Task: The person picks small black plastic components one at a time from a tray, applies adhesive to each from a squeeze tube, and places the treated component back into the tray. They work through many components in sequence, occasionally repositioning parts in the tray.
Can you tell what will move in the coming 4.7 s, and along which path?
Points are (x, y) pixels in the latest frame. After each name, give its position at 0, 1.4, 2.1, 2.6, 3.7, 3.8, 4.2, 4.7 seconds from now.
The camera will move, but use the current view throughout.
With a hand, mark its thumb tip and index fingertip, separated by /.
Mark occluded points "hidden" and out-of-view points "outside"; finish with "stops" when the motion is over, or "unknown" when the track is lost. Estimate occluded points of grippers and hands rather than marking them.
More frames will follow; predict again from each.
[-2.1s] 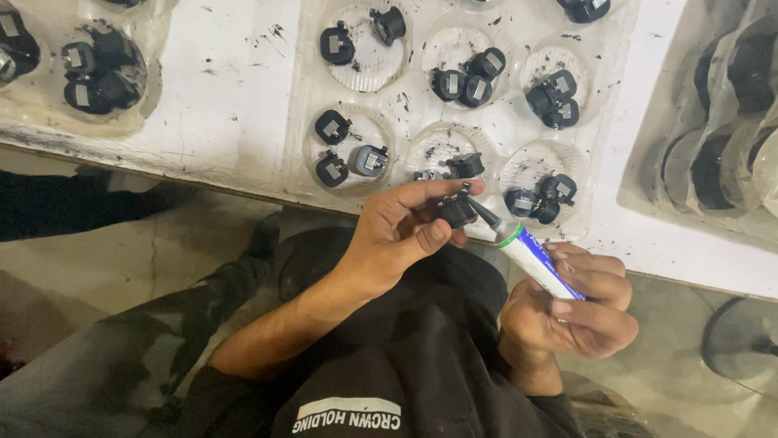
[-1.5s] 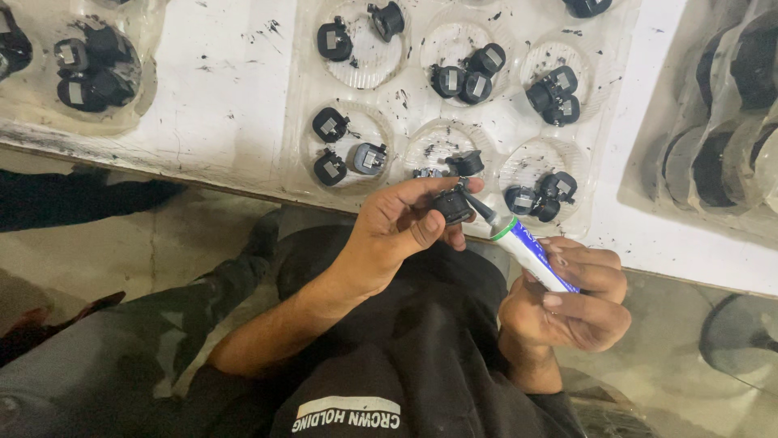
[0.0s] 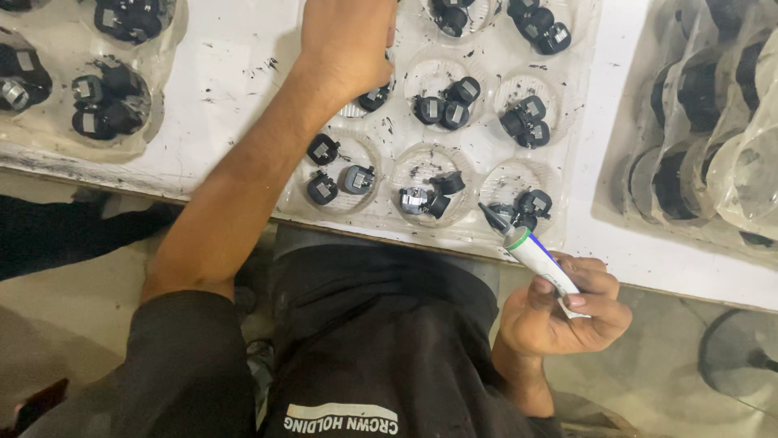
white and blue adhesive tube: (539, 260) (505, 259) (504, 263) (505, 259) (510, 256) (511, 256) (557, 271) (558, 280)
small black plastic component: hidden (423, 205) (426, 200) (423, 201) (438, 217) (437, 217) (371, 102) (374, 53)
left hand: (381, 60)/(383, 35) (423, 228)/(427, 177) (427, 227)/(431, 174) (432, 228)/(431, 175) (425, 228)/(446, 201) (421, 226)/(444, 199) (384, 130)/(364, 90) (381, 68)/(356, 50)
right hand: (541, 277)/(578, 297) (513, 268)/(551, 289) (508, 263)/(539, 295) (513, 259)/(542, 292) (517, 257)/(546, 291) (516, 257)/(547, 290) (563, 283)/(606, 310) (566, 293)/(604, 323)

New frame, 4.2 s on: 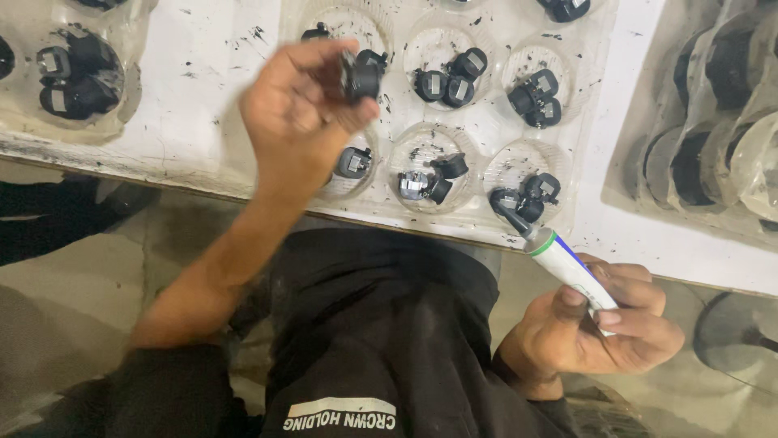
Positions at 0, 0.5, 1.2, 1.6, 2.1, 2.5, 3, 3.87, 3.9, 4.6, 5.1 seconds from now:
white and blue adhesive tube: (564, 265) (565, 275) (560, 261) (560, 257) (586, 228) (556, 251) (541, 272) (532, 269) (532, 270) (559, 263) (536, 255)
small black plastic component: (360, 77) (364, 15) (366, 24) stops
small black plastic component: (429, 85) (429, 85) (429, 85) (433, 92) (440, 106) (458, 182) (458, 201) (458, 197) (457, 197) (459, 205) (463, 211)
left hand: (377, 108)/(354, 61) (376, 37)/(347, 15) (407, 57)/(392, 20) (435, 100)/(444, 67) (432, 131)/(390, 115) (461, 210)/(455, 148) (456, 224)/(462, 171) (460, 223)/(464, 166) (460, 222)/(464, 166) (459, 230)/(465, 180) (457, 230)/(470, 191)
right hand: (571, 279)/(616, 308) (574, 290)/(613, 321) (572, 277)/(607, 305) (570, 274)/(603, 298) (592, 244)/(618, 255) (561, 264)/(601, 286) (550, 273)/(588, 306) (539, 263)/(565, 308) (539, 263)/(565, 308) (561, 272)/(598, 304) (546, 254)/(573, 295)

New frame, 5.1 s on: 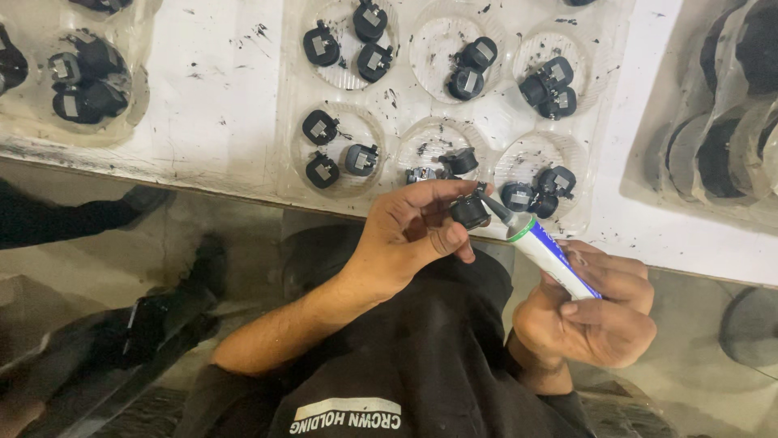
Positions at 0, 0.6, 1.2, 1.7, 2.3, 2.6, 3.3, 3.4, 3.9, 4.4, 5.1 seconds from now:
white and blue adhesive tube: (546, 254) (539, 254) (557, 251) (562, 240) (547, 238) (547, 240) (554, 255) (544, 258) (527, 288) (521, 302) (515, 282)
small black plastic component: (469, 209) (460, 206) (433, 40) (441, 33) hidden hidden (440, 35) stops
small black plastic component: (466, 83) (466, 83) (466, 83) (466, 83) hidden hidden (421, 176) (413, 182) (389, 207) (397, 210) (426, 195)
left hand: (463, 229)/(477, 188) (441, 216)/(471, 191) (439, 65)/(438, 12) (434, 56)/(442, 15) (491, 85)/(444, 71) (471, 92)/(432, 69) (426, 203)/(398, 166) (420, 206)/(388, 166) (413, 222)/(379, 149) (421, 225)/(409, 168) (445, 216)/(433, 157)
right hand: (556, 253)/(586, 296) (547, 254)/(573, 294) (569, 263)/(603, 294) (569, 256)/(603, 282) (555, 254)/(589, 277) (557, 258)/(588, 282) (569, 275)/(593, 293) (557, 277)/(584, 296) (538, 306)/(571, 327) (532, 321)/(561, 341) (525, 299)/(561, 323)

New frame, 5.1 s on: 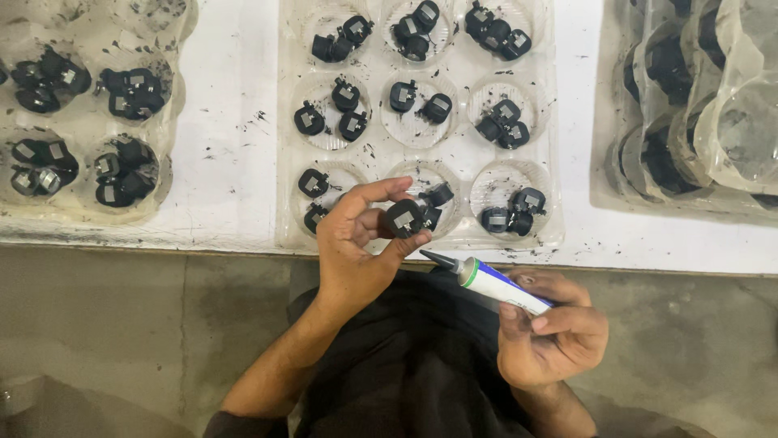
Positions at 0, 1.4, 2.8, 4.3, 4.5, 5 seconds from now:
white and blue adhesive tube: (497, 285) (513, 282) (527, 272) (557, 264) (562, 266) (574, 258)
small black plastic component: (405, 218) (424, 221) (448, 231) (419, 116) (421, 130) (420, 132)
left hand: (425, 235)/(404, 184) (425, 242)/(420, 194) (443, 249)/(448, 207) (409, 127)/(427, 103) (402, 134)/(430, 121) (447, 111)/(450, 91)
right hand: (509, 299)/(545, 316) (512, 297)/(543, 319) (529, 271)/(565, 303) (560, 275)/(597, 300) (569, 275)/(603, 302) (581, 273)/(615, 295)

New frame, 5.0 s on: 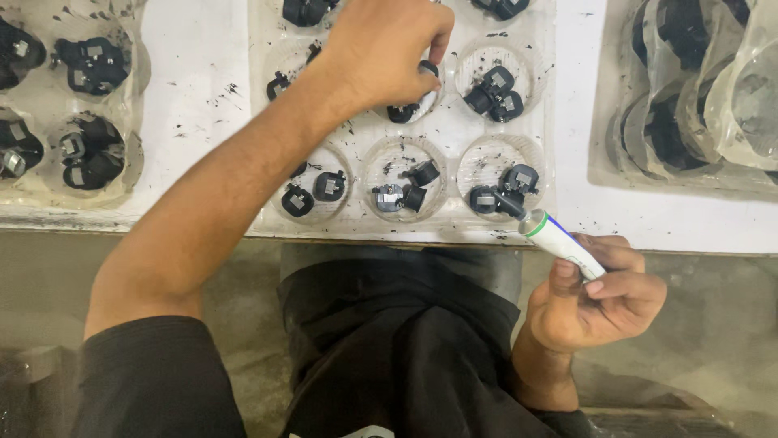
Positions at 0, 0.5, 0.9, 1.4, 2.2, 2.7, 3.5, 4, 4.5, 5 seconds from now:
white and blue adhesive tube: (559, 243) (569, 247) (557, 247) (533, 268) (516, 268) (515, 269) (525, 260) (522, 258) (516, 259) (571, 262)
small black plastic component: (428, 71) (452, 61) (420, 199) (430, 208) (431, 206) (430, 203) (440, 219) (443, 222) (434, 221) (430, 58)
left hand: (428, 79)/(430, 57) (442, 76)/(451, 46) (433, 225)/(412, 165) (426, 229)/(428, 182) (432, 229)/(428, 175) (432, 227)/(426, 174) (434, 238)/(434, 191) (433, 241)/(448, 201) (411, 229)/(438, 204) (437, 81)/(432, 34)
right hand: (564, 260)/(601, 282) (574, 266)/(606, 285) (554, 262)/(595, 274) (535, 278)/(579, 295) (534, 272)/(548, 309) (531, 273)/(546, 315) (523, 268)/(562, 296) (525, 252)/(555, 295) (524, 258)/(548, 296) (573, 272)/(612, 299)

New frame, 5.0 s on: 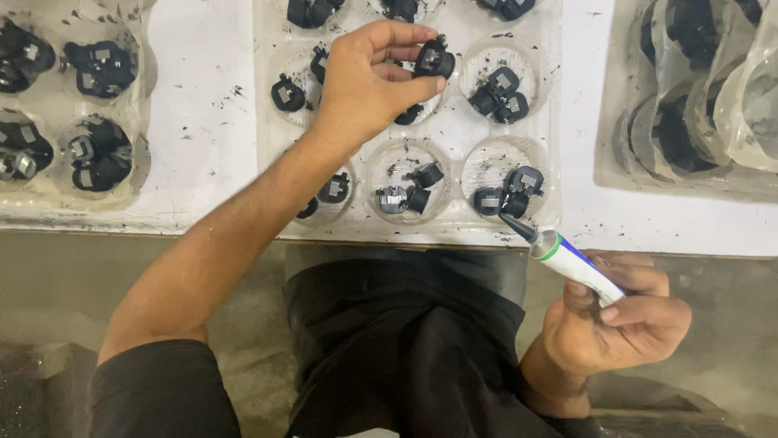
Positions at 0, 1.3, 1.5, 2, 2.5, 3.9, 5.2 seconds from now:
white and blue adhesive tube: (575, 266) (544, 250) (539, 251) (534, 251) (514, 273) (504, 272) (507, 248)
small black plastic component: (434, 61) (421, 71) stops
small black plastic component with shiny face: (391, 200) (392, 195) (397, 196) (361, 198) (393, 212) (410, 207) (415, 207)
left hand: (441, 84)/(436, 36) (401, 215)/(391, 183) (408, 216)/(392, 188) (402, 210)/(384, 174) (409, 237)/(399, 187) (420, 233)/(414, 181) (410, 220)/(423, 184)
right hand: (578, 277)/(617, 304) (547, 259)/(581, 284) (544, 262)/(579, 289) (536, 263)/(576, 283) (518, 283)/(567, 302) (512, 268)/(535, 308) (507, 256)/(547, 285)

